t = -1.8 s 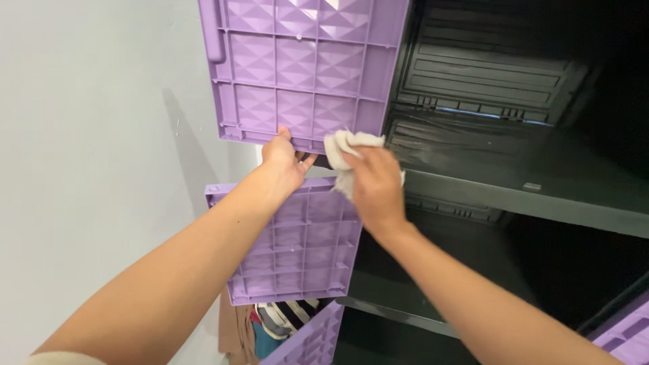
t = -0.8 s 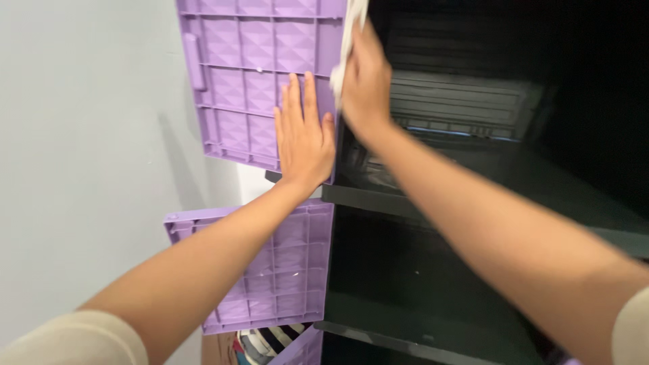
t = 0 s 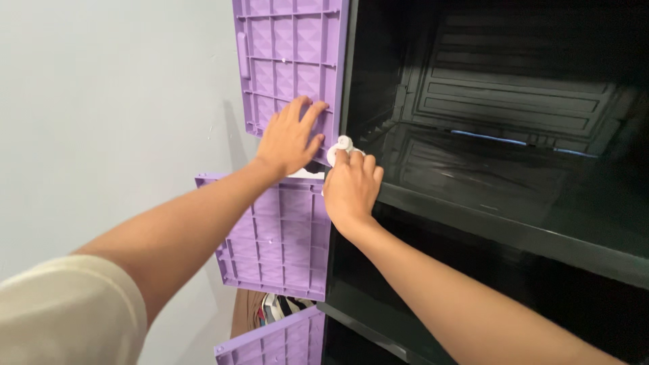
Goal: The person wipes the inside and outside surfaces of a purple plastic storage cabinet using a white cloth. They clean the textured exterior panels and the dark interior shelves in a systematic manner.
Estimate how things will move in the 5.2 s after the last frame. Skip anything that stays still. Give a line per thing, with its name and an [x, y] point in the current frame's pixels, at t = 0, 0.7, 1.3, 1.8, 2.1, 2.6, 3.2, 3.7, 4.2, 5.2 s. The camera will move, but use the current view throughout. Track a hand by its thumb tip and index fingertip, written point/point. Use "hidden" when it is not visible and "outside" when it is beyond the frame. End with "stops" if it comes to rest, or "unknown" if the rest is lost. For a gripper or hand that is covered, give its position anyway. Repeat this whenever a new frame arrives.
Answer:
white cloth: [342, 151] [331, 155] [326, 159] [319, 197] [318, 199] [295, 204] [298, 199] [250, 204] [264, 200] [219, 208]
purple plastic cabinet door: [286, 62] [260, 64] [257, 65] [257, 66] [255, 65] [251, 63] [252, 63] [259, 67] [270, 66] [261, 70]
left hand: [320, 137]/[324, 102] [295, 137]/[316, 101] [289, 132]/[305, 103] [290, 135]/[303, 104] [282, 135]/[303, 102] [279, 141]/[304, 104] [247, 168]/[249, 148] [228, 164]/[234, 147] [223, 163]/[233, 147] [205, 171]/[192, 131]
right hand: [333, 167]/[339, 150] [322, 179]/[323, 157] [317, 178]/[324, 161] [317, 173]/[319, 159] [315, 171]/[316, 157] [291, 179]/[287, 160] [297, 176]/[293, 158] [252, 179]/[250, 156] [260, 179]/[261, 158] [219, 181]/[228, 160]

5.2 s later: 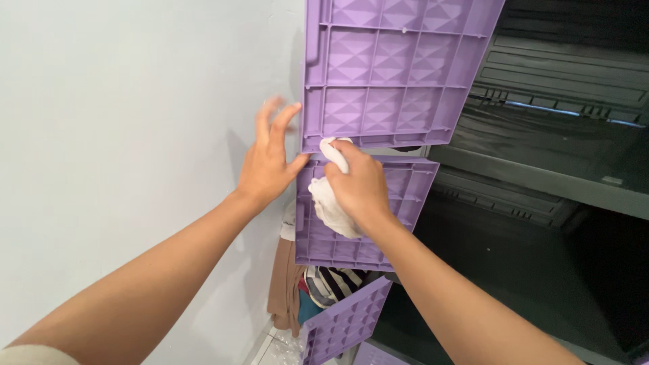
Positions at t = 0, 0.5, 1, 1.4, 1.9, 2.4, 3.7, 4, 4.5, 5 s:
white cloth: [329, 198] [304, 197] [338, 133] [344, 119] [355, 106] [356, 116] [385, 113] [399, 126] [429, 96] [424, 104]
purple plastic cabinet door: [399, 31] [394, 34] [396, 32] [394, 26] [403, 22] [401, 18] [405, 20] [403, 19] stops
left hand: [307, 155]/[301, 108] [307, 164]/[291, 104] [310, 150]/[293, 103] [312, 125]/[290, 101] [308, 130]/[301, 122] [307, 130]/[297, 120] [314, 138]/[300, 126] [312, 139]/[299, 128] [313, 129]/[308, 128] [297, 130]/[309, 130]
right hand: [330, 167]/[331, 142] [308, 176]/[307, 147] [345, 123]/[359, 96] [341, 139]/[344, 110] [355, 145]/[355, 98] [363, 144]/[350, 119] [393, 135]/[387, 105] [401, 149]/[394, 122] [434, 117]/[435, 87] [428, 109]/[428, 91]

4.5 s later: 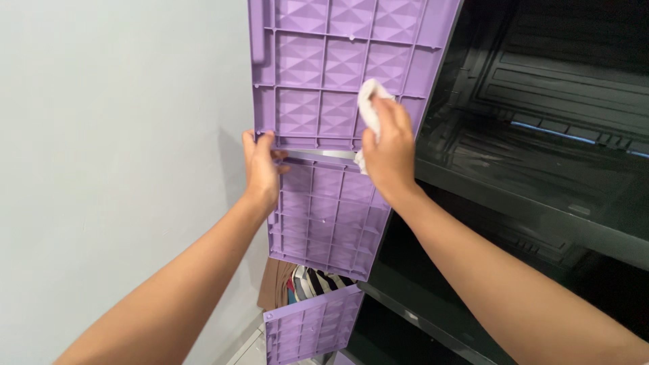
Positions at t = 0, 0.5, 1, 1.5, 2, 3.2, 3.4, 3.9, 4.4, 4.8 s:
white cloth: [369, 109] [368, 117] [410, 117] [410, 122] [407, 143] [405, 93] [415, 90] [394, 89] [392, 98] [382, 103]
purple plastic cabinet door: [348, 39] [350, 41] [347, 43] [351, 39] [350, 45] [355, 40] [355, 42] [353, 44] [362, 52] [352, 56]
left hand: [266, 132]/[266, 132] [249, 132]/[268, 133] [250, 132]/[267, 135] [251, 132]/[267, 134] [252, 133]/[269, 139] [256, 131]/[274, 138] [256, 132]/[274, 138] [261, 70]/[272, 79] [273, 41]/[284, 52] [278, 57]/[265, 22]
right hand: [374, 130]/[375, 102] [371, 122]/[371, 105] [412, 127]/[410, 110] [406, 135]/[412, 103] [407, 155]/[404, 129] [402, 89]/[423, 75] [408, 87]/[425, 66] [394, 85]/[407, 70] [388, 84]/[395, 67] [382, 86]/[386, 72]

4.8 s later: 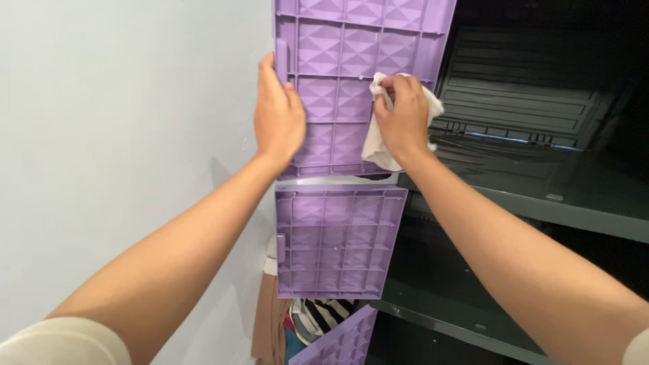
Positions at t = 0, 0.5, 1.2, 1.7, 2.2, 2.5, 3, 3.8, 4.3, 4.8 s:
white cloth: [383, 117] [376, 108] [357, 114] [372, 94] [334, 131] [309, 137] [310, 139] [295, 154] [291, 73] [294, 94]
left hand: [287, 83]/[271, 52] [291, 92]/[270, 54] [290, 95]/[273, 62] [288, 95]/[271, 63] [293, 96]/[273, 63] [291, 93]/[274, 62] [280, 93]/[272, 61] [284, 96]/[282, 69] [287, 103]/[280, 65] [277, 35]/[269, 30]
right hand: [381, 101]/[384, 89] [380, 92]/[380, 79] [353, 132]/[344, 112] [353, 131]/[361, 91] [336, 113]/[337, 102] [307, 118]/[308, 100] [312, 106]/[313, 94] [298, 108]/[300, 100] [294, 40]/[296, 29] [300, 67]/[301, 52]

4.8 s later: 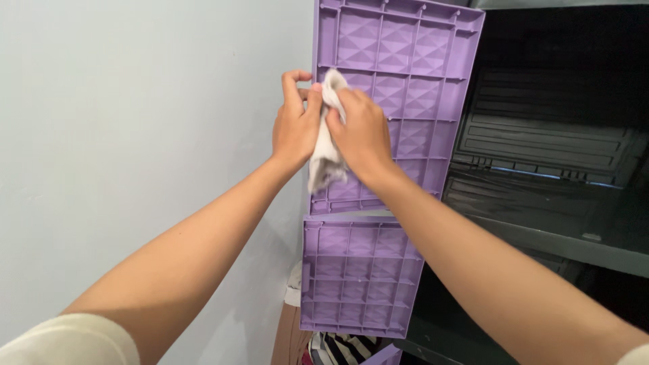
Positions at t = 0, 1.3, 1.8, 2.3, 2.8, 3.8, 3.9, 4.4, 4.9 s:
white cloth: [328, 137] [392, 106] [395, 108] [382, 108] [381, 113] [400, 93] [398, 114] [445, 112] [463, 42]
purple plastic cabinet door: [387, 119] [387, 124] [390, 122] [385, 119] [380, 115] [371, 114] stops
left hand: [316, 87]/[309, 82] [321, 84]/[312, 81] [317, 83]/[319, 93] [312, 81]/[316, 91] [304, 77]/[304, 77] [298, 77]/[295, 78] [299, 76]/[296, 78] [303, 75]/[301, 76] [300, 78]/[295, 75]
right hand: [335, 114]/[336, 101] [381, 144]/[365, 101] [389, 149]/[380, 100] [392, 143]/[379, 95] [387, 127]/[376, 102] [407, 120]/[403, 89] [412, 130]/[404, 105] [450, 124]/[447, 108] [451, 70]/[456, 33]

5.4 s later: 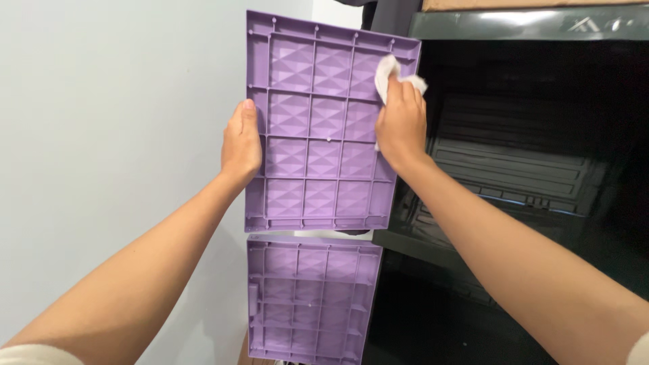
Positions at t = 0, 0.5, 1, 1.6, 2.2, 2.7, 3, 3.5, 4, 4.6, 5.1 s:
white cloth: [393, 79] [374, 79] [373, 90] [340, 90] [322, 76] [293, 73] [296, 66] [392, 39] [413, 39] [256, 37] [271, 188]
left hand: [245, 102]/[256, 109] [250, 106]/[259, 120] [254, 106]/[261, 121] [252, 108]/[257, 124] [255, 109]/[262, 123] [251, 111]/[259, 116] [247, 108]/[256, 114] [247, 108]/[251, 106] [240, 107]/[244, 104] [229, 107]/[262, 118] [242, 136]/[265, 149]
right hand: [389, 104]/[391, 75] [370, 109]/[361, 81] [360, 116]/[356, 73] [319, 100]/[322, 59] [291, 85]/[295, 46] [254, 85]/[254, 38] [320, 48]/[316, 32] [329, 6]/[337, 23] [349, 29]/[354, 36] [221, 100]/[224, 91] [248, 231]/[244, 222]

